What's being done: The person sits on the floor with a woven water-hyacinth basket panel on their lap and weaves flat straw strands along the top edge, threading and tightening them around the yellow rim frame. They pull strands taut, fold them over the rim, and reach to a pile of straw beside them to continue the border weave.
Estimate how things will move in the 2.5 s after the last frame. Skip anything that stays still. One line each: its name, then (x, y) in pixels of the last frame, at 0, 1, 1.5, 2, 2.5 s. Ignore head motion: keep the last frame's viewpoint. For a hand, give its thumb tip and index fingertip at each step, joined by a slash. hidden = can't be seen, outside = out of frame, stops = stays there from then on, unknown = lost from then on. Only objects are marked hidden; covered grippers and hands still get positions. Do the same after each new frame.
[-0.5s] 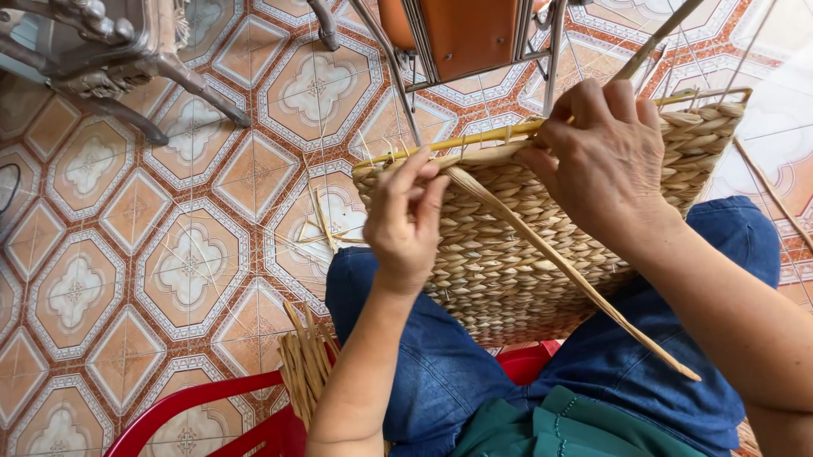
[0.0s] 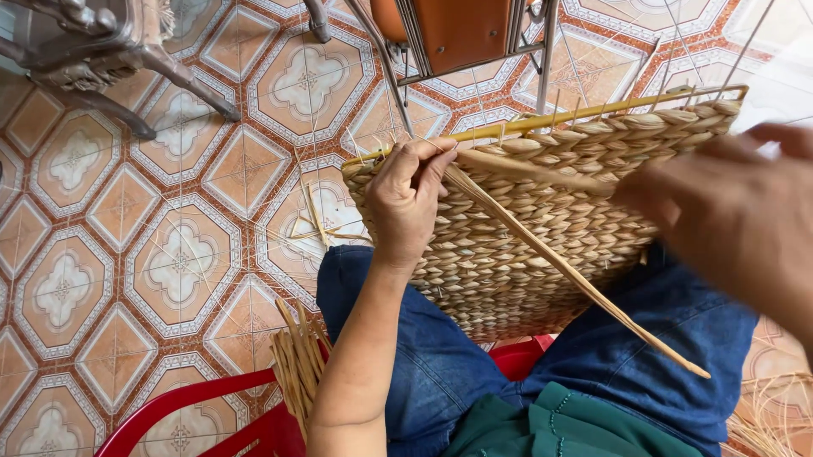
flat straw strand: (591, 185) (649, 191) (563, 221) (575, 222) (510, 182)
flat straw strand: (575, 275) (578, 69) (636, 69) (693, 190) (644, 144)
left hand: (450, 153)/(447, 142) (456, 142)/(448, 138) (469, 143)/(468, 136) (427, 159)/(418, 146) (471, 139)/(471, 130)
right hand: (629, 197)/(630, 196) (494, 142)/(503, 131) (525, 148)/(536, 109) (541, 142)/(575, 141) (524, 204)/(540, 184)

